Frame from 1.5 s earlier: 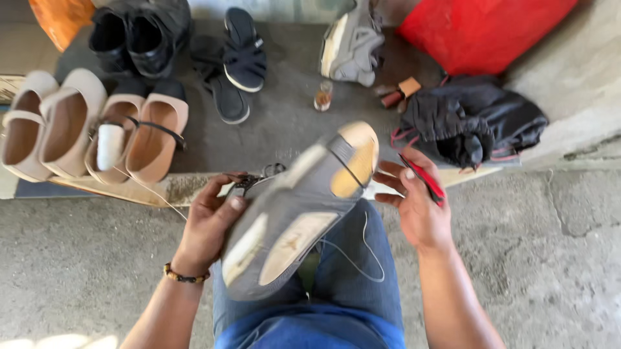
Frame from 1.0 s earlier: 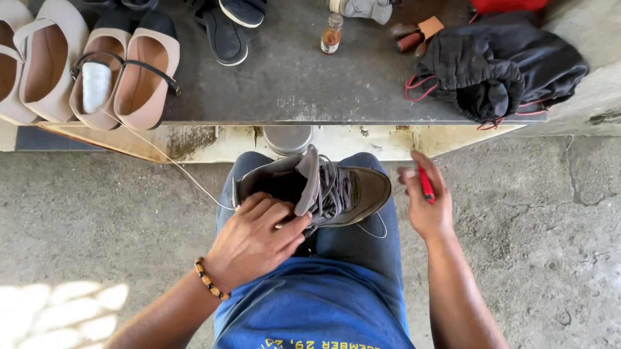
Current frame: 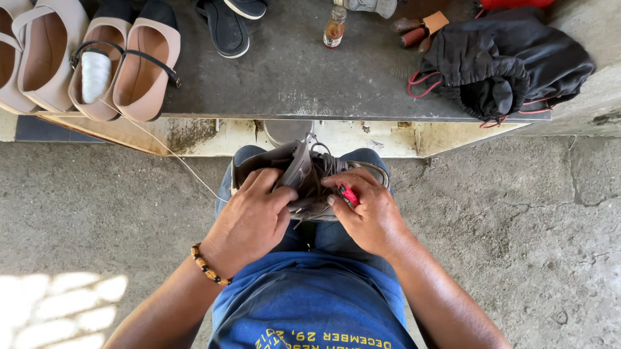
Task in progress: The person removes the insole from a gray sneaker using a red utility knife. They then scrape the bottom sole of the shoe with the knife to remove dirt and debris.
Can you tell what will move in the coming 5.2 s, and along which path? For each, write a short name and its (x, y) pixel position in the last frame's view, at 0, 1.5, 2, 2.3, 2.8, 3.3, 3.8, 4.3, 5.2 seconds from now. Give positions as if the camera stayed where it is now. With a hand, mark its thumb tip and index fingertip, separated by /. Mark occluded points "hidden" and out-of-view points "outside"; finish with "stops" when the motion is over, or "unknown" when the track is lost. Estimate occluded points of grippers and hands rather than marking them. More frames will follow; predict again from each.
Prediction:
gray high-top sneaker: (310, 184) (345, 194) (345, 191) (343, 192) (347, 192) (344, 195) (347, 188) (344, 194) (348, 199)
red utility knife: (349, 195) (377, 203) (363, 188) (357, 198) (354, 201) (348, 196) (350, 188) (353, 181) (427, 172)
left hand: (282, 209)/(292, 206) (318, 222)/(316, 228) (331, 204)/(328, 199) (333, 200)/(328, 202) (335, 197)/(332, 201) (329, 209)/(323, 219) (331, 188)/(329, 195) (331, 211)/(324, 215) (314, 203)/(312, 201)
right hand: (333, 202)/(327, 185) (358, 206)/(348, 185) (349, 194)/(337, 171) (345, 205)/(333, 183) (342, 201)/(329, 181) (338, 199)/(325, 178) (341, 193)/(329, 174) (343, 191)/(329, 172) (408, 172)/(416, 161)

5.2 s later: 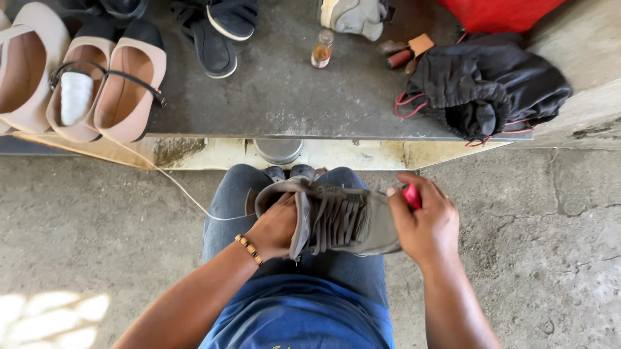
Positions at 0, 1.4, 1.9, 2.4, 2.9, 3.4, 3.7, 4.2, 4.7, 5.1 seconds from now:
gray high-top sneaker: (335, 219) (328, 208) (334, 206) (334, 208) (332, 213) (334, 212) (333, 208) (340, 208) (331, 200) (344, 216)
red utility knife: (411, 196) (388, 163) (414, 166) (410, 166) (406, 168) (407, 168) (405, 166) (414, 179) (357, 204) (382, 221)
left hand: (302, 222)/(299, 219) (319, 217)/(314, 217) (304, 230)/(300, 231) (313, 228)/(309, 231) (314, 240)/(311, 243) (315, 234)/(311, 240) (325, 217)/(321, 225) (320, 216)/(317, 226) (340, 237)/(330, 236) (308, 262)/(310, 235)
right hand: (393, 196)/(401, 184) (378, 168)/(380, 157) (397, 173)/(396, 165) (393, 175)/(393, 164) (387, 178)/(387, 167) (387, 178)/(389, 166) (387, 176)/(387, 164) (395, 184)/(395, 177) (340, 219)/(335, 195) (382, 229)/(374, 209)

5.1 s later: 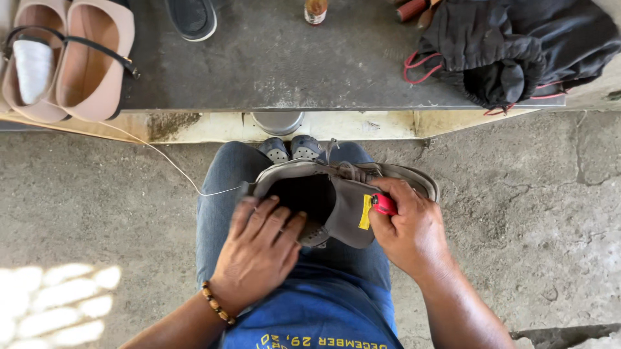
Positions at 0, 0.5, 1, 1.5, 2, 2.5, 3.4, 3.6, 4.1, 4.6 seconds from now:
gray high-top sneaker: (342, 199) (328, 200) (333, 195) (331, 193) (331, 193) (367, 180) (327, 178) (314, 192) (319, 176) (315, 166)
red utility knife: (383, 204) (363, 199) (363, 187) (355, 189) (363, 176) (298, 177) (376, 221) (368, 242) (374, 140) (369, 138)
left hand: (302, 249)/(304, 220) (271, 254)/(286, 223) (315, 208)/(314, 200) (309, 216)/(314, 191) (314, 197)/(309, 200) (319, 191)/(311, 194) (332, 202)/(340, 205) (338, 255)/(342, 227) (346, 254)/(314, 224) (344, 201)/(338, 194)
right hand: (383, 212)/(375, 190) (362, 208)/(358, 189) (360, 195)/(356, 179) (352, 197)/(350, 183) (359, 181)/(347, 157) (288, 203)/(291, 159) (339, 245)/(359, 198) (327, 283)/(360, 200) (358, 166)/(365, 157) (351, 164)/(353, 151)

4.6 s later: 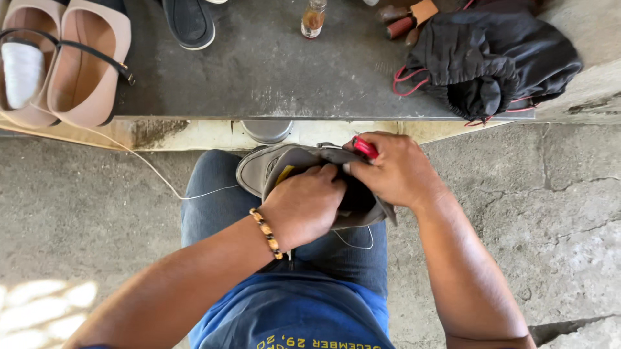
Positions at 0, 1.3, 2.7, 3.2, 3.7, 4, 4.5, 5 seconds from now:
red utility knife: (365, 147) (365, 136) (352, 140) (353, 140) (347, 133) (350, 134) (347, 139) (351, 135)
left hand: (341, 208)/(335, 201) (343, 178)/(340, 182) (338, 182)/(331, 194) (328, 169)/(328, 192) (336, 176)/(330, 184) (335, 179)/(330, 192) (333, 182)/(325, 191) (335, 180)/(332, 188)
right hand: (348, 172)/(349, 159) (342, 160)/(341, 145) (336, 164)/(338, 149) (333, 165)/(335, 150) (337, 156)/(341, 145) (338, 158)/(341, 146) (333, 164)/(340, 150) (338, 157)/(339, 145)

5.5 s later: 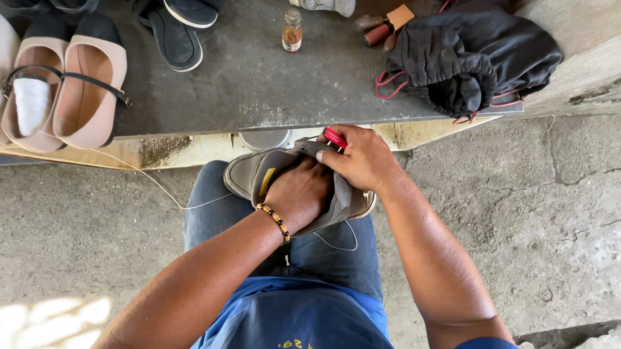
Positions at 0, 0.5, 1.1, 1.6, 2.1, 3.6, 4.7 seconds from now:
gray high-top sneaker: (296, 176) (297, 178) (296, 177) (294, 183) (292, 184) (293, 184) (300, 217)
red utility knife: (335, 138) (334, 139) (339, 140) (350, 164) (352, 166) (370, 177) (348, 134)
teal-edged insole: hidden hidden hidden hidden hidden (334, 206) (288, 245)
left hand: (323, 190)/(327, 191) (321, 178)/(320, 191) (327, 178)/(325, 191) (326, 191)/(327, 195) (329, 189)/(330, 196) (332, 212)/(319, 208) (325, 219)/(294, 236)
right hand: (323, 161)/(323, 147) (320, 163)/(322, 150) (323, 160)/(324, 147) (324, 180)/(326, 162) (324, 180)/(326, 162) (344, 187)/(346, 172) (348, 149)/(346, 132)

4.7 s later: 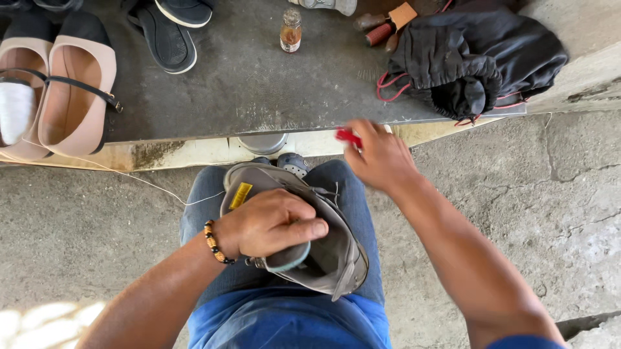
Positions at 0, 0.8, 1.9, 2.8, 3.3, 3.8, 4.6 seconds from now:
gray high-top sneaker: (301, 228) (310, 253) (326, 226) (314, 239) (312, 245) (314, 238) (311, 238)
red utility knife: (348, 138) (327, 72) stops
teal-edged insole: (289, 258) (303, 253) (300, 251) (283, 287) (258, 300) (264, 307) (258, 314)
left hand: (327, 231)/(294, 247) (339, 232)/(350, 236) (310, 218)/(319, 226) (309, 219)/(330, 222) (362, 216)/(364, 208) (314, 265)/(321, 239) (301, 253)/(295, 228)
right hand: (348, 153)/(347, 135) (313, 251)/(327, 251) (299, 293)/(314, 293) (374, 205)/(367, 197) (370, 214)/(365, 205) (374, 207)/(368, 199) (369, 199)/(365, 194)

